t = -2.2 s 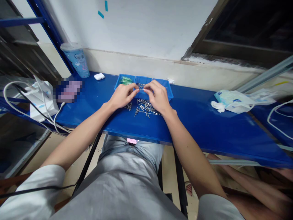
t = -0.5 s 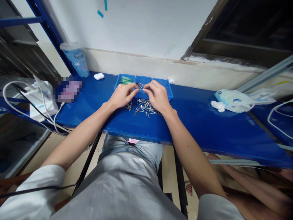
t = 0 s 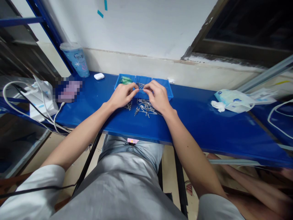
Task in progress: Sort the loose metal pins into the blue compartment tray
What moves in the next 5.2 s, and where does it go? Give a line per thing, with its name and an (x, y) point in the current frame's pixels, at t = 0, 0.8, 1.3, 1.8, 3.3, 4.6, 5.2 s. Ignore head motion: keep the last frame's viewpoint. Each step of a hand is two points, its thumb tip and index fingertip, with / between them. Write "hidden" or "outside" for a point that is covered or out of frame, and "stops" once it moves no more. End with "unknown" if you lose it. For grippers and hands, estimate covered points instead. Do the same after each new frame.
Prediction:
left hand: (139, 90)/(138, 93) (139, 90)/(137, 93) (139, 90)/(137, 92) (139, 90)/(138, 93) (137, 101)/(136, 104) (139, 95)/(139, 94) (142, 94)/(139, 97)
right hand: (144, 89)/(142, 92) (144, 89)/(143, 91) (144, 89)/(142, 91) (146, 87)/(144, 92) (142, 93)/(140, 95) (142, 93)/(142, 96) (142, 89)/(147, 99)

